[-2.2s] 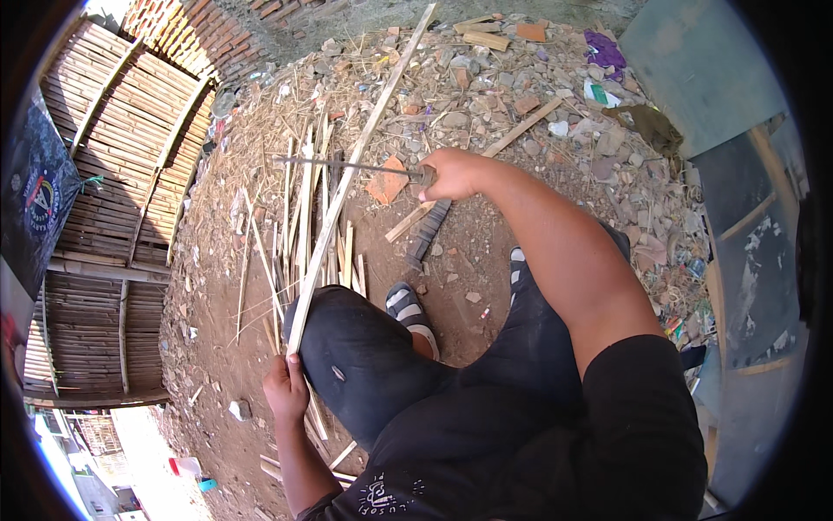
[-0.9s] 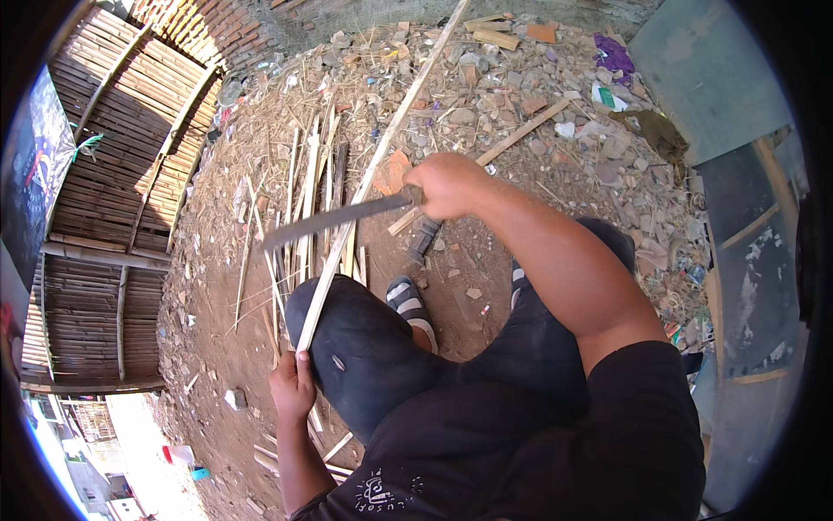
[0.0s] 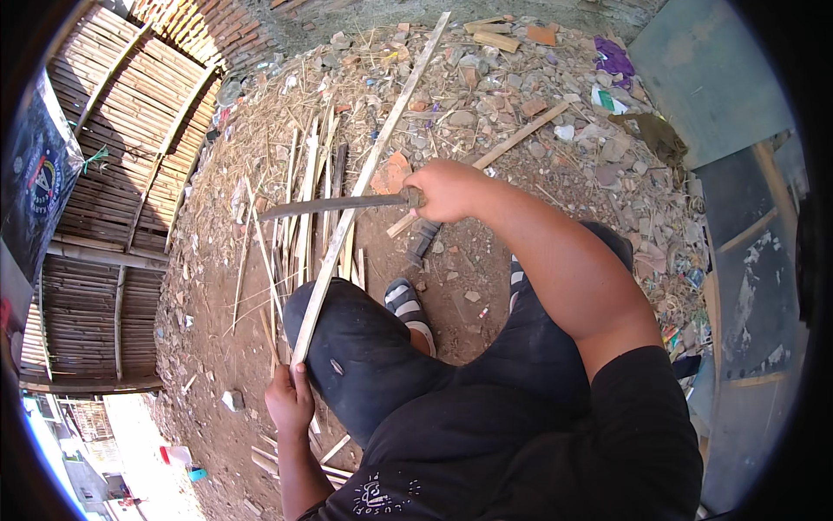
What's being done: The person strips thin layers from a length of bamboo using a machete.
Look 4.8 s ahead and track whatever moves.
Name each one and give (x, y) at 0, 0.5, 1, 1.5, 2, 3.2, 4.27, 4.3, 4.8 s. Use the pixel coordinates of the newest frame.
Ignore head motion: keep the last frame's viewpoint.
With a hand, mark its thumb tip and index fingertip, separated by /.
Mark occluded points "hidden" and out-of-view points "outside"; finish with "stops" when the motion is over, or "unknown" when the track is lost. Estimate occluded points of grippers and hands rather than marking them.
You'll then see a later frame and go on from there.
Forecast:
long pale bamboo strip: (359, 189) (370, 196) (363, 193) (373, 199) (365, 191) stops
machete: (354, 202) (350, 212) (348, 227) (355, 239) (357, 240) (362, 192) (388, 131) (394, 125) (373, 146)
right hand: (418, 217)/(414, 196) (415, 221)/(411, 198) (420, 226)/(410, 202) (423, 225)/(413, 202) (419, 225)/(415, 198) (427, 203)/(425, 181) (433, 180)/(435, 160) (435, 173)/(439, 154) (428, 193)/(427, 169)

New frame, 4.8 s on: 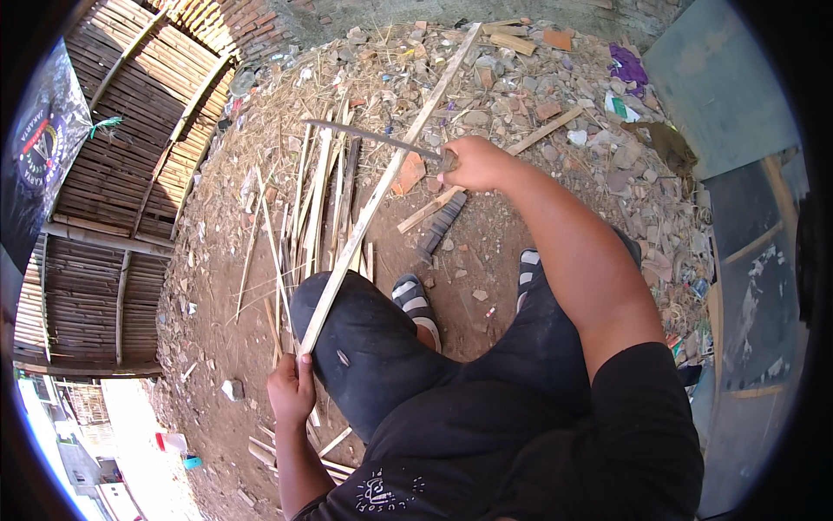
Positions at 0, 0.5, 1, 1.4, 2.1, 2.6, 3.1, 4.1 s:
machete: (388, 141) (362, 227) (373, 204) (372, 205) (363, 199) (363, 218) (362, 234) (361, 207)
right hand: (441, 189)/(440, 167) (431, 225)/(423, 200) (441, 211)/(433, 189) (439, 215)/(433, 190) (428, 224)/(421, 197) (433, 228)/(423, 199) (427, 238)/(418, 214) (423, 228)/(419, 202)

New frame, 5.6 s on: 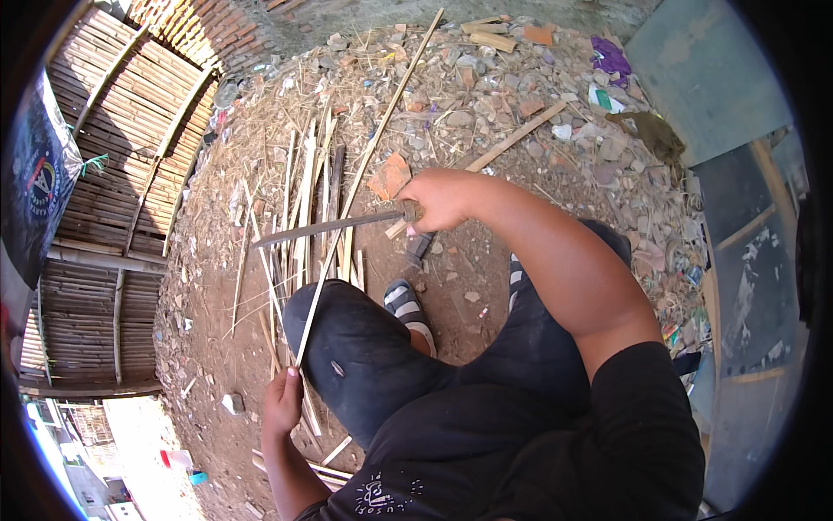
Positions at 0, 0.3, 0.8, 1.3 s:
long pale bamboo strip: (353, 190) (354, 186) (354, 174) (353, 173)
machete: (346, 223) (365, 168) (382, 144) (378, 152)
right hand: (415, 234)/(405, 206) (426, 203)/(421, 176) (446, 178)/(441, 152) (444, 186)/(437, 156)

